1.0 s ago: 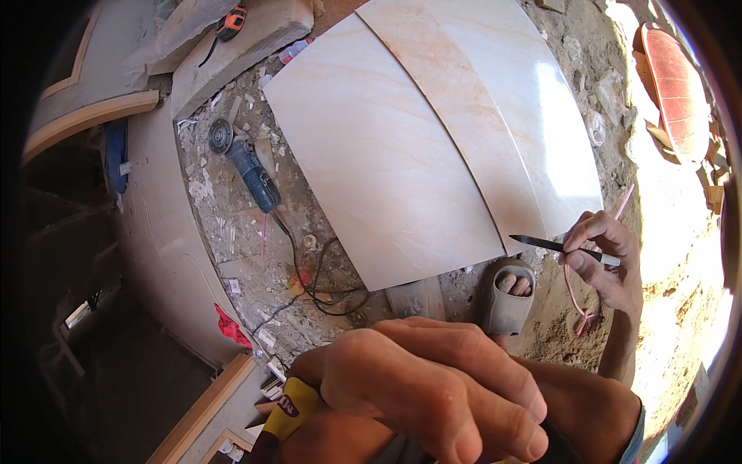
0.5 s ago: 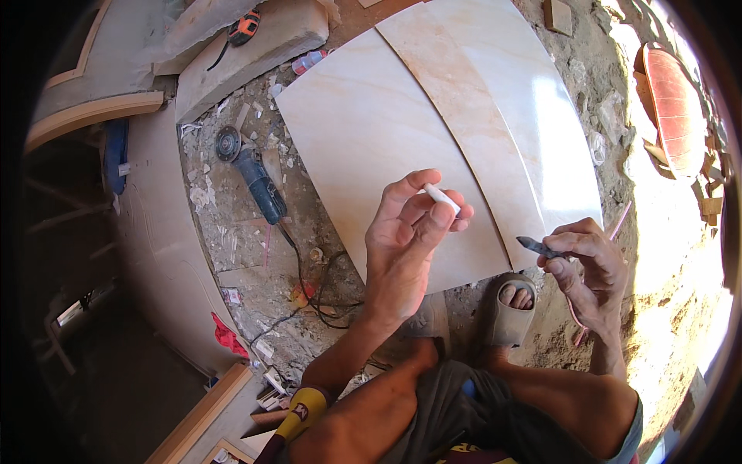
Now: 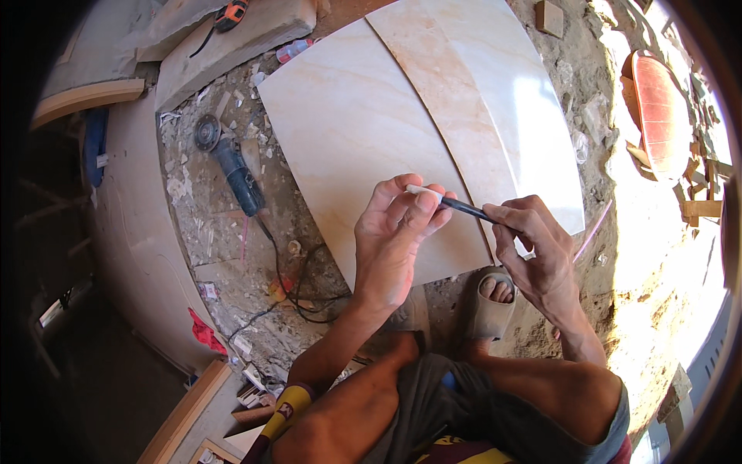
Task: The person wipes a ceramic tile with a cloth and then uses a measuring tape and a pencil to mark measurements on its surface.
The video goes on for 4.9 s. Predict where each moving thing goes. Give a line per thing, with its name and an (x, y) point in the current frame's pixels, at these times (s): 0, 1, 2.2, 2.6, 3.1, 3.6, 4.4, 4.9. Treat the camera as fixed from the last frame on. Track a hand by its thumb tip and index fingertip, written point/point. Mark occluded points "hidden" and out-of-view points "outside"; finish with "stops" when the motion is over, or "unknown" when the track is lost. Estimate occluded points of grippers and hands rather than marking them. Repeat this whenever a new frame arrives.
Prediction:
black marker pen: (473, 211) (247, 21) (245, 12) stops
white pen cap: (423, 193) hidden (232, 32) stops
long narrow beige tile strip: (450, 116) (450, 116) (460, 146) (436, 87) (309, 75) (211, 81) (226, 62) (241, 49)
left hand: (429, 197)/(421, 178) (233, 37)/(224, 45) (358, 30)/(359, 39) (259, 1)/(279, 2) (243, 88)/(257, 76) (181, 88)/(179, 88) (205, 72)/(205, 73) (223, 57)/(216, 63)
right hand: (499, 232)/(494, 208) (546, 162)/(548, 155) (551, 296)/(542, 271) (582, 246)/(571, 218) (430, 70)/(432, 65) (275, 31)/(264, 23) (302, 3)/outside (462, 12)/outside

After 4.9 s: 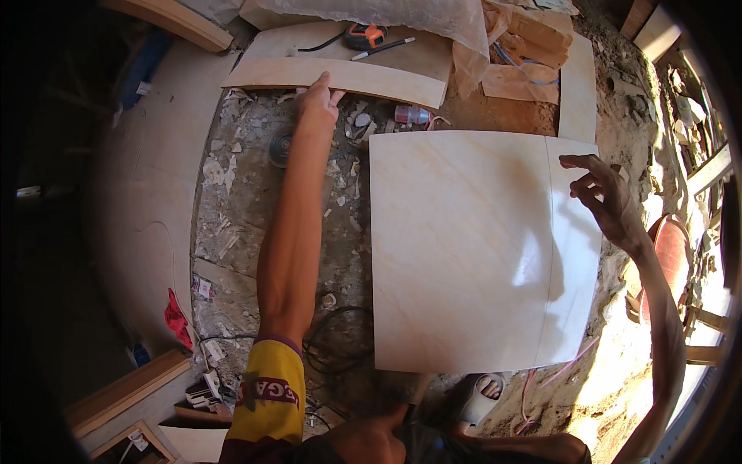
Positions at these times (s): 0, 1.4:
long narrow beige tile strip: (339, 75) (322, 68)
blue angle grinder: (282, 157) (280, 188)
left hand: (322, 74)/(308, 74) (303, 187)/(265, 185)
right hand: (574, 186)/(562, 161) (593, 292)/(594, 290)

